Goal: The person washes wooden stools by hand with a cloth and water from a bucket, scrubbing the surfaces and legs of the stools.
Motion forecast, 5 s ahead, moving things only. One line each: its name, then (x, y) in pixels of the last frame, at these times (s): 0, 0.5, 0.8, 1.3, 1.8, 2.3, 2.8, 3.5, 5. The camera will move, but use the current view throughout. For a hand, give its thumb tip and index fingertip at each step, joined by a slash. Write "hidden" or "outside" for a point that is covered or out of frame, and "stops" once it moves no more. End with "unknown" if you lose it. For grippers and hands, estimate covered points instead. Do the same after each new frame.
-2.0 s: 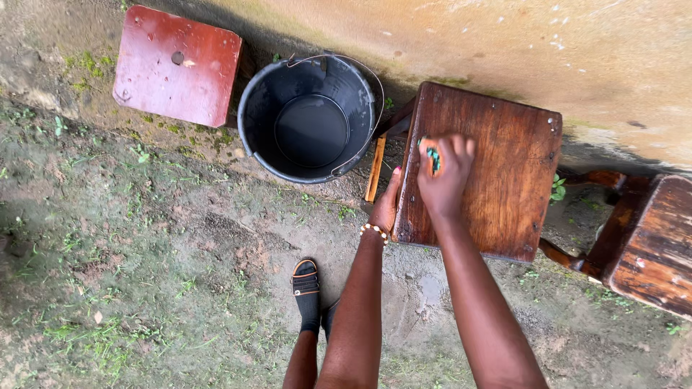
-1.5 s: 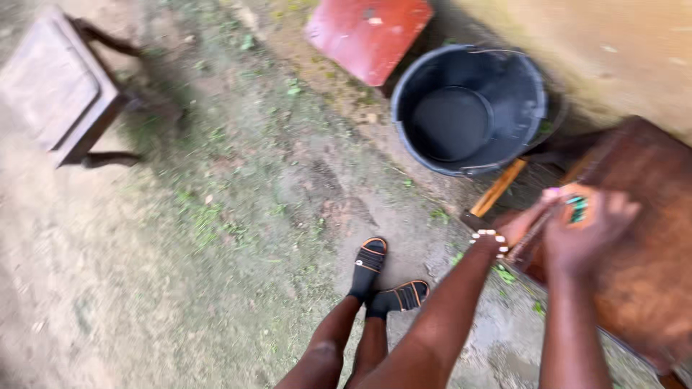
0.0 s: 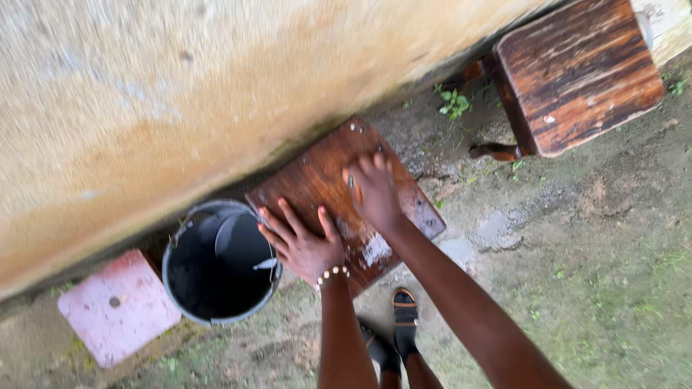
dark wooden stool with straight legs: (344, 211) (342, 199) (343, 205) (362, 269) (388, 293) (380, 255) (343, 201) (311, 191) (320, 199)
green patterned cloth: (353, 182) (406, 206) (378, 126) (437, 221) (461, 263) (455, 287) (373, 257) (234, 250) (279, 221)
left hand: (320, 210)/(279, 202) (323, 205)/(281, 196) (321, 202)/(264, 208) (291, 301)/(295, 305) (327, 304)/(340, 296) (343, 273)/(335, 268) (307, 206)/(291, 186) (213, 256)/(236, 244) (277, 234)/(254, 225)
right hand: (359, 184)/(357, 174) (406, 205)/(406, 196) (372, 125)/(381, 117) (424, 211)/(424, 216) (444, 242)/(432, 251) (441, 281)/(443, 277) (361, 256)/(366, 255) (215, 247)/(236, 251) (267, 218)/(275, 233)

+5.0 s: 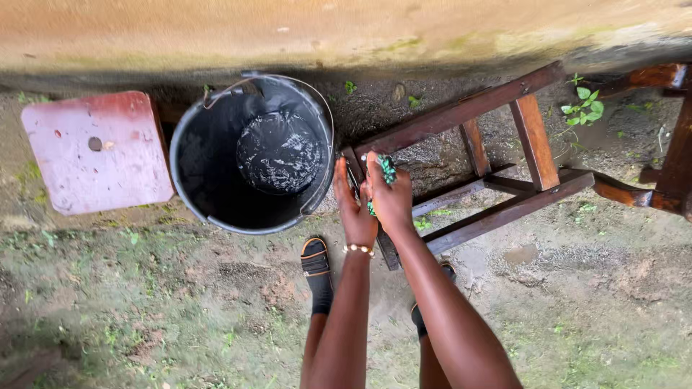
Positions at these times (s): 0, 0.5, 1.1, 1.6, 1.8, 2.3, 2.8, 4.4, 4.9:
dark wooden stool with straight legs: (460, 173) (455, 174) (446, 179) (447, 176) (452, 169) (456, 177) (457, 166) (466, 160) (470, 165)
green patterned cloth: (383, 173) (366, 208) (351, 172) (359, 197) (350, 176) (355, 197) (359, 189) (494, 111) (463, 119)
left hand: (364, 185)/(342, 160) (344, 169)/(334, 149) (344, 190)/(341, 173) (359, 208)/(347, 200) (363, 208)/(349, 202) (365, 206)/(352, 203) (366, 203)/(357, 204) (378, 190)/(362, 207) (377, 194)/(357, 212)
right hand: (369, 162)/(367, 185) (369, 214)/(365, 191) (355, 171)/(348, 158) (365, 195)/(356, 184) (358, 181)/(351, 167) (359, 194)/(351, 181) (361, 187)/(353, 172) (490, 114)/(492, 103) (469, 127)/(470, 118)

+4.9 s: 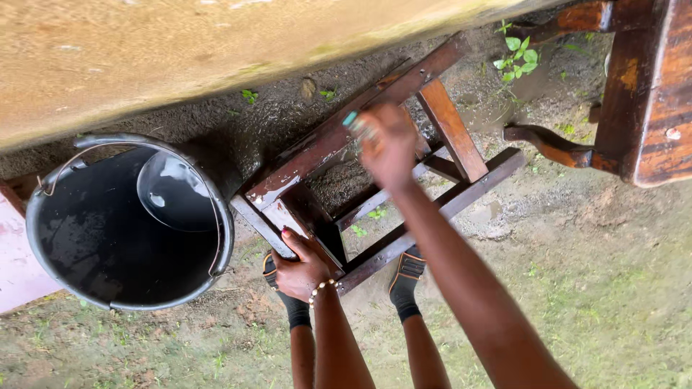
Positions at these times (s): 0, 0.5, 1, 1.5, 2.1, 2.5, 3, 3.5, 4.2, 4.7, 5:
dark wooden stool with straight legs: (373, 178) (370, 174) (370, 175) (370, 171) (369, 170) (365, 172) (361, 173) (370, 165) (365, 169) stops
green patterned cloth: (358, 124) (431, 86) (472, 42) (443, 59) (440, 99) (430, 98) (424, 87) (447, 69) (438, 82) (463, 141) (453, 157)
left hand: (287, 229)/(279, 244) (285, 228)/(276, 243) (286, 228)/(275, 245) (287, 227)/(278, 245) (283, 228)/(267, 249) (281, 229)/(265, 248) (278, 230)/(273, 252) (286, 231)/(281, 252) (280, 231)/(278, 251) (281, 230)/(279, 253) (282, 225)/(267, 245)
right hand: (367, 131)/(364, 121) (441, 63)/(444, 58) (465, 39)/(473, 34) (444, 52)/(451, 47) (438, 95)/(444, 87) (428, 96)/(433, 89) (424, 81)/(431, 78) (462, 50)/(476, 51) (437, 70)/(441, 64) (460, 126)/(460, 126) (457, 158)/(457, 148)

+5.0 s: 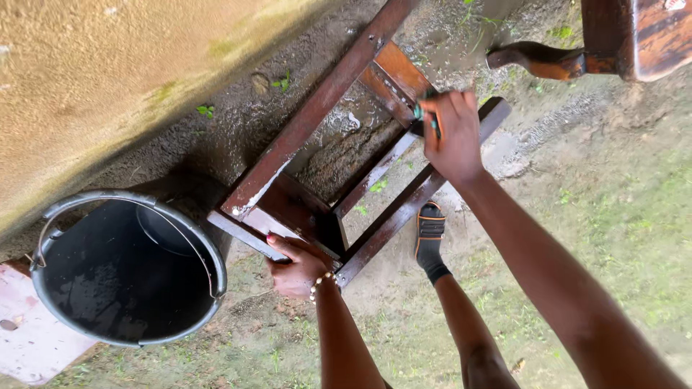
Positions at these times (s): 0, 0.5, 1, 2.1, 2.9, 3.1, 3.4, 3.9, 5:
dark wooden stool with straight legs: (346, 157) (352, 159) (359, 160) (371, 161) (361, 163) (356, 162) (352, 165) (347, 186) (369, 185)
green patterned cloth: (425, 115) (386, 233) (487, 139) (485, 138) (375, 267) (431, 201) (356, 281) (360, 283) (366, 295)
left hand: (270, 236)/(270, 256) (270, 240)/(283, 253) (269, 236)/(271, 253) (272, 233)/(265, 247) (273, 228)/(273, 241) (273, 227)/(275, 241) (277, 221)/(277, 236) (287, 217)/(290, 233) (288, 219)/(293, 238)
right hand: (430, 114)/(425, 103) (392, 246)/(383, 232) (483, 136)/(486, 132) (492, 126)/(494, 130) (377, 264)/(375, 256) (433, 186)/(436, 188) (353, 280)/(354, 275) (359, 281)/(358, 276) (370, 276)/(371, 280)

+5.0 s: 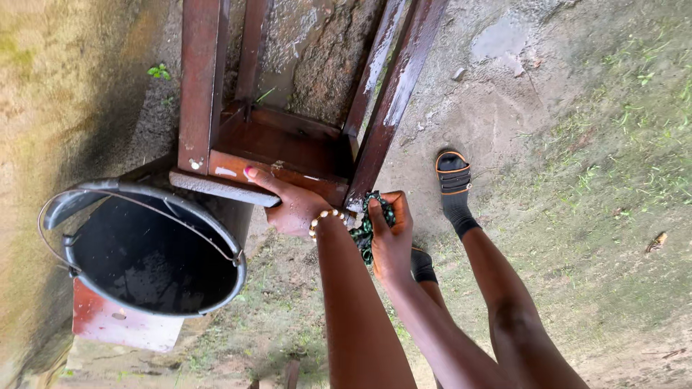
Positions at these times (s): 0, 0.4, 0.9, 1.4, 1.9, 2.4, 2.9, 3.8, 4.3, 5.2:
dark wooden stool with straight legs: (297, 92) (294, 86) (287, 79) (284, 77) (290, 61) (288, 63) (259, 95) (198, 168) stops
green patterned cloth: (373, 221) (376, 204) (384, 185) (391, 136) (399, 128) (410, 93) (356, 204) (175, 270) (164, 280) (128, 314)
left hand: (246, 166)/(279, 184) (248, 164)/(280, 185) (247, 167)/(281, 189) (241, 176)/(272, 193) (242, 174)/(271, 199) (241, 179)/(263, 199) (262, 182)/(255, 196) (216, 263)/(228, 263) (182, 292)/(175, 288) (123, 270)/(128, 233)
right hand: (372, 199)/(375, 203) (377, 172)/(381, 177) (388, 156)/(391, 157) (390, 113)/(392, 121) (403, 99)/(411, 102) (410, 64)/(416, 71) (303, 155)/(292, 135) (187, 275)/(152, 265) (239, 211)/(228, 197) (110, 327)/(98, 288)

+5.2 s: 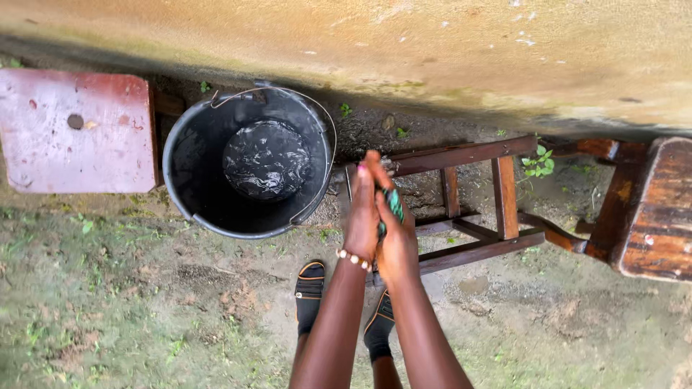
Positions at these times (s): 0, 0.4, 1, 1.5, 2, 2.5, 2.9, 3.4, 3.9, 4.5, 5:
dark wooden stool with straight legs: (443, 211) (447, 211) (451, 210) (444, 213) (450, 215) (453, 209) (457, 213) (462, 214) (467, 210) (447, 222) (443, 219)
green patterned cloth: (390, 207) (395, 212) (377, 184) (414, 176) (415, 174) (416, 157) (381, 167) (426, 161) (536, 139) (544, 143) (526, 194)
left hand: (361, 170)/(369, 156) (366, 178)/(364, 159) (386, 183)/(382, 161) (389, 177)/(384, 170) (389, 178)/(389, 167) (385, 174)/(386, 150) (381, 189)/(370, 157) (388, 184)/(384, 155) (420, 175)/(387, 163) (417, 183)/(387, 162) (435, 178)/(390, 172)
right hand: (382, 200)/(378, 171) (383, 218)/(378, 189) (366, 159)/(367, 172) (399, 159)/(398, 145) (412, 146)/(415, 172) (418, 144)/(410, 133) (378, 158)/(377, 155) (419, 152)/(420, 150) (540, 124)/(542, 123) (565, 125)/(565, 136) (511, 189)/(526, 189)

